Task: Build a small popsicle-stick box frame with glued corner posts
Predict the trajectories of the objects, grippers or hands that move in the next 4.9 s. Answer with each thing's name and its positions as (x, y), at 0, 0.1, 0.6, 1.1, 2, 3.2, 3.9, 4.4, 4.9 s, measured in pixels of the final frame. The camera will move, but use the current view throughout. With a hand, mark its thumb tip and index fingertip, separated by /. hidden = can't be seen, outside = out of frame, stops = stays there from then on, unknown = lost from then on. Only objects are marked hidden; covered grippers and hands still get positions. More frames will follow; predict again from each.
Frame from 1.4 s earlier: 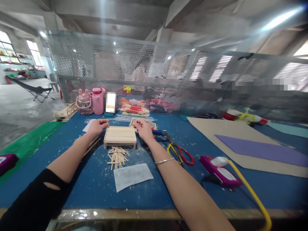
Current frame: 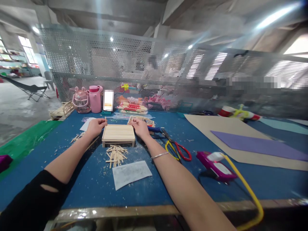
short wooden stick: (105, 121) (105, 122) (106, 115) (121, 143) (122, 145) (121, 147) (120, 145) stops
short wooden stick: (132, 121) (131, 121) (135, 116) (126, 143) (124, 145) (122, 146) (122, 145) stops
left hand: (107, 123)/(108, 123) (107, 123)/(108, 123) (110, 117)/(111, 117) (125, 145)/(126, 146) (128, 150)/(125, 151) (126, 150)/(123, 153) (127, 148)/(122, 155) (125, 146)/(122, 151) (125, 146)/(122, 152)
right hand: (132, 122)/(129, 124) (132, 122)/(129, 125) (133, 118)/(131, 120) (125, 138)/(124, 138) (123, 144)/(121, 134) (115, 159)/(114, 143) (116, 160)/(118, 140) (143, 138)/(145, 141) (160, 151)/(160, 151)

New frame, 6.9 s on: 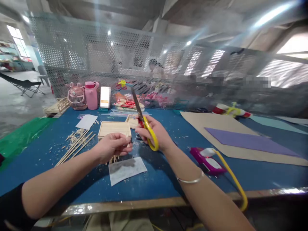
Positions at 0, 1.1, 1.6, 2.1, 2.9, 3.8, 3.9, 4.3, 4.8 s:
scissors with red and yellow handles: (142, 119) (121, 131) (129, 135) (127, 136) (120, 138) (118, 140) (118, 141) (120, 142) (118, 144)
short wooden stick: (127, 140) (120, 144) (122, 149) (122, 149) hidden hidden hidden hidden hidden
short wooden stick: (128, 140) (122, 144) (123, 149) (124, 148) hidden hidden hidden hidden hidden
left hand: (131, 139)/(126, 142) (125, 146)/(123, 150) (129, 151)/(126, 155) (127, 151)/(126, 155) (111, 138)/(115, 136) (112, 139)/(116, 138) (113, 139)/(116, 139) (117, 142)/(119, 145) (117, 143)/(121, 145)
right hand: (135, 132)/(136, 121) (131, 138)/(127, 134) (126, 144)/(128, 134) (128, 145)/(127, 134) (112, 155)/(121, 136) (116, 146)/(121, 138) (117, 147)/(121, 138) (121, 150)/(122, 139) (121, 151)/(121, 139)

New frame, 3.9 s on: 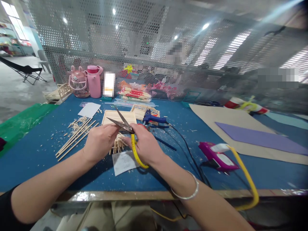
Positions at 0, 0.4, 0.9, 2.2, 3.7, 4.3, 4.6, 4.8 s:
left hand: (118, 128)/(121, 129) (123, 132)/(125, 135) (122, 133)/(127, 135) (125, 129)/(123, 139) (127, 129)/(127, 134) (123, 132)/(122, 142) (124, 132)/(121, 143) (124, 132)/(123, 142)
right hand: (122, 137)/(127, 128) (127, 141)/(128, 129) (127, 142)/(127, 129) (131, 138)/(132, 129) (121, 144)/(133, 128) (122, 143)/(134, 129) (123, 140)/(133, 131) (123, 140)/(133, 134)

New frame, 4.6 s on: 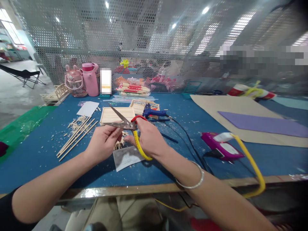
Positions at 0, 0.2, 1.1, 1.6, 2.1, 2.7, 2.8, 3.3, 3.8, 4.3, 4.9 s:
scissors with red and yellow handles: (131, 126) (132, 126) (131, 125) (132, 125) (132, 126) (131, 124) (132, 125) (132, 127) (137, 121) (138, 122) (144, 120)
short wooden stick: hidden hidden hidden hidden hidden hidden hidden hidden (119, 124) (120, 125) (128, 129)
short wooden stick: hidden hidden hidden hidden hidden hidden hidden hidden (121, 124) (122, 126) (129, 130)
left hand: (121, 128)/(120, 139) (122, 128)/(122, 138) (125, 124)/(123, 127) (121, 126)/(124, 124) (124, 127)/(121, 136) (125, 124)/(120, 126) (124, 125)/(121, 126) (122, 128)/(121, 129) (125, 123)/(120, 126) (126, 125)/(123, 128) (132, 129)/(129, 135)
right hand: (121, 136)/(132, 127) (122, 136)/(132, 129) (123, 140)/(131, 125) (121, 142)/(132, 124) (122, 142)/(132, 125) (130, 135)/(131, 125) (129, 136)/(132, 125) (129, 135)/(134, 128) (132, 127)/(135, 129) (134, 130)/(132, 126) (128, 129)/(132, 131)

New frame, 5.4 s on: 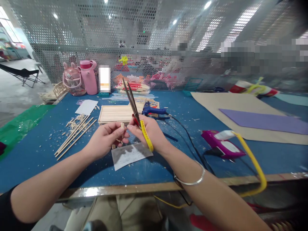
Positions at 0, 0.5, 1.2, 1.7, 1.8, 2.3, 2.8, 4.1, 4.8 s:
scissors with red and yellow handles: (138, 119) (131, 121) (129, 123) (128, 124) (128, 125) (134, 118) (130, 123) (133, 124) (136, 116)
short wooden stick: (121, 127) hidden hidden hidden hidden (117, 120) hidden hidden (114, 121)
short wooden stick: (123, 127) hidden hidden hidden hidden (118, 120) hidden hidden (116, 121)
left hand: (128, 127)/(126, 132) (121, 121)/(120, 121) (120, 123)/(120, 120) (119, 124)/(120, 120) (118, 124)/(120, 122) (120, 122)/(120, 119) (122, 124)/(122, 124) (122, 127)/(120, 134) (120, 121)/(118, 121)
right hand: (128, 127)/(131, 127) (125, 133)/(131, 121) (122, 138)/(128, 121) (119, 134)/(129, 127) (119, 134)/(130, 127) (124, 126)/(132, 125) (124, 136)/(131, 122) (125, 134)/(136, 130) (129, 124)/(140, 125)

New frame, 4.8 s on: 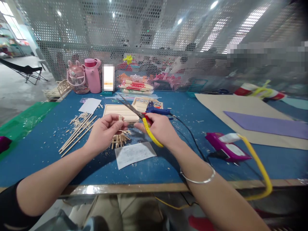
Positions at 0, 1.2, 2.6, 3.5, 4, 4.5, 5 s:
scissors with red and yellow handles: (141, 116) (163, 136) stops
short wooden stick: (119, 120) (121, 123) (123, 127) (125, 128) (123, 127) (120, 120) (124, 125)
short wooden stick: (121, 120) (122, 124) (125, 127) (126, 128) (125, 127) (121, 120) (126, 125)
left hand: (126, 120)/(123, 120) (129, 124)/(125, 127) (131, 130)/(127, 137) (131, 132)/(130, 134) (129, 131)/(126, 135) (126, 122)/(125, 125) (131, 126)/(127, 131)
right hand: (134, 124)/(144, 124) (124, 130)/(123, 125) (125, 139)/(128, 131) (123, 138)/(121, 123) (121, 138)/(128, 126) (130, 135)/(129, 119) (135, 129)/(126, 119)

